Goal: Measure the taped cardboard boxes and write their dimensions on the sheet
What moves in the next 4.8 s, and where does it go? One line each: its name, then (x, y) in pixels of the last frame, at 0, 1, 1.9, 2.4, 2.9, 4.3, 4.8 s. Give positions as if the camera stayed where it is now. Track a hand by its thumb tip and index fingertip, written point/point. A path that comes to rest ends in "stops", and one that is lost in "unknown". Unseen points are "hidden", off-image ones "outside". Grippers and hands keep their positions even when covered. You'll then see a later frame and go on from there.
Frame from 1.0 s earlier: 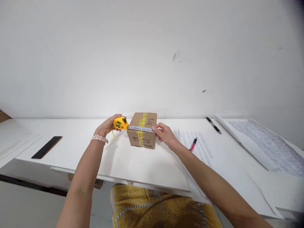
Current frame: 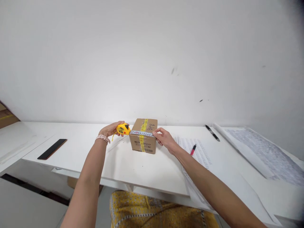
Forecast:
yellow tape measure: (123, 129) (119, 129) (127, 156) (142, 144) (146, 144) (174, 195) (193, 147)
cardboard box with yellow tape: (144, 135) (144, 135) (145, 129) (146, 122) (145, 123) (143, 125) (143, 125)
left hand: (126, 122)/(130, 126) (122, 124)/(125, 125) (127, 154)/(130, 145) (142, 138)/(146, 137) (147, 139)/(149, 138) (174, 197)/(169, 177) (203, 156)/(191, 131)
right hand: (152, 131)/(155, 134) (154, 131)/(158, 136) (147, 123)/(144, 120) (150, 112)/(148, 108) (151, 111)/(144, 110) (196, 144)/(185, 143) (214, 146)/(204, 141)

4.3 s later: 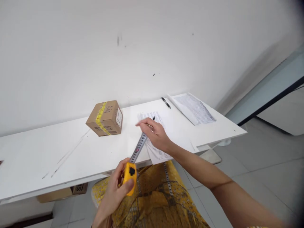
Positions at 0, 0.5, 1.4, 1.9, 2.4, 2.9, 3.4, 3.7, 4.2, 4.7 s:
yellow tape measure: (130, 177) (144, 126) (139, 113) stops
red and black pen: (153, 120) (153, 120) (176, 113) (176, 119) stops
left hand: (133, 176)/(130, 159) (152, 132)/(141, 112) (148, 125)/(147, 113) (153, 143)/(159, 133) stops
right hand: (142, 124)/(135, 126) (162, 118)/(157, 116) (166, 121)/(167, 123) (167, 124)/(173, 127) stops

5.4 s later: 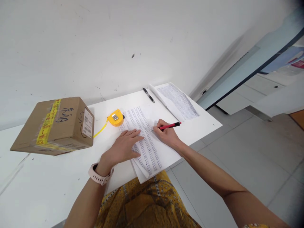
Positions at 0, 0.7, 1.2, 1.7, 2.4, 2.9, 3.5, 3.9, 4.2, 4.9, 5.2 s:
yellow tape measure: (116, 118) (116, 118) (116, 118) (116, 119) outside outside hidden hidden outside outside hidden
cardboard box with yellow tape: (56, 126) (56, 126) (56, 126) (56, 126) (48, 141) (66, 152) hidden hidden hidden hidden hidden
red and black pen: (167, 127) (169, 126) (167, 127) (151, 182) stops
left hand: (137, 154)/(143, 139) (137, 155)/(144, 139) (137, 155)/(143, 139) (120, 126)/(113, 113) outside outside/(11, 191) unknown
right hand: (154, 128)/(160, 130) (155, 128)/(161, 130) (155, 127)/(161, 130) (161, 126)/(151, 120) (70, 127)/(69, 114) (72, 118)/(81, 124) unknown

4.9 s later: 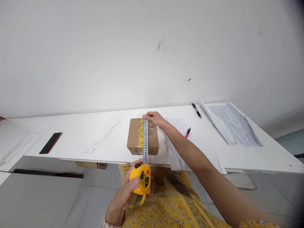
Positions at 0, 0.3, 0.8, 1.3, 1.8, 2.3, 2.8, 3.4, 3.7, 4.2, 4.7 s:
yellow tape measure: (140, 179) (109, 156) (117, 140) (117, 141) (121, 160) (113, 170) (133, 138) (136, 137) (135, 130) (137, 136) (139, 153)
cardboard box with yellow tape: (143, 136) (143, 136) (143, 136) (143, 136) (143, 136) (141, 134) (138, 127) (138, 126) (139, 125) (139, 125) (139, 121)
left hand: (138, 178)/(144, 161) (104, 157)/(113, 143) (113, 138)/(122, 139) (115, 141)/(121, 140) (117, 169)/(131, 147) (100, 174)/(117, 154) (132, 135)/(135, 130) (136, 132)/(138, 132) (133, 124)/(137, 125) (137, 133)/(140, 131) (140, 155)/(139, 142)
right hand: (142, 116)/(145, 120) (157, 116)/(161, 120) (156, 138)/(156, 139) (157, 142)/(156, 145) (158, 146)/(159, 150) (146, 150)/(144, 135) (144, 120)/(141, 117) (140, 114)/(141, 115) (140, 113)/(141, 115) (139, 114)/(142, 116) (141, 107)/(143, 111)

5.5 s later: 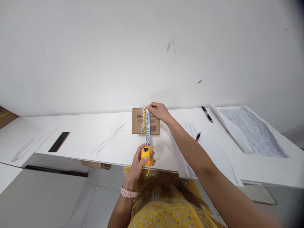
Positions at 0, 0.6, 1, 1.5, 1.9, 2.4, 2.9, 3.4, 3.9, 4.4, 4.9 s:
yellow tape measure: (147, 156) (145, 157) (144, 163) (141, 173) (141, 173) (150, 125) stops
cardboard box with yellow tape: (145, 121) (146, 123) (145, 125) (145, 130) (147, 134) stops
red and black pen: (198, 138) (198, 138) (198, 138) (198, 138) (198, 138) (205, 137) (222, 141) stops
left hand: (148, 156)/(147, 146) (148, 159)/(146, 148) (145, 166)/(145, 152) (144, 177)/(138, 159) (151, 180)/(130, 147) (158, 127)/(154, 116) (216, 185)/(213, 158) (223, 181)/(211, 154) (216, 172)/(209, 153) (216, 173)/(209, 153) unknown
right hand: (147, 107)/(147, 111) (147, 108)/(148, 112) (147, 111)/(146, 115) (147, 128)/(145, 128) (189, 143)/(184, 145) (205, 134)/(199, 132) (217, 133)/(212, 140) (206, 138)/(210, 140) (207, 139)/(214, 145) stops

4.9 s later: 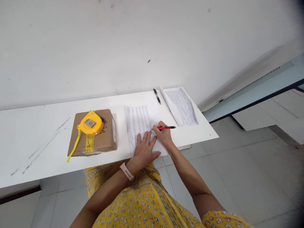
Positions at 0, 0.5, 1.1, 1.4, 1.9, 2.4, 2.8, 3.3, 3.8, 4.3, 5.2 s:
yellow tape measure: (91, 124) (91, 124) (91, 124) (91, 124) (91, 124) (91, 124) (90, 125) (115, 157) (101, 192) (97, 195) (24, 192)
red and black pen: (163, 128) (163, 128) (164, 128) (164, 128) (165, 127) (168, 128) (153, 129) (140, 132) stops
right hand: (154, 126)/(159, 130) (155, 126)/(160, 130) (155, 126)/(160, 130) (155, 126)/(160, 130) (156, 125)/(160, 130) (157, 124)/(161, 128) (157, 128)/(152, 121) (138, 142)/(130, 135) (95, 154)/(104, 159) (81, 114)/(92, 116) (100, 136)/(112, 138)

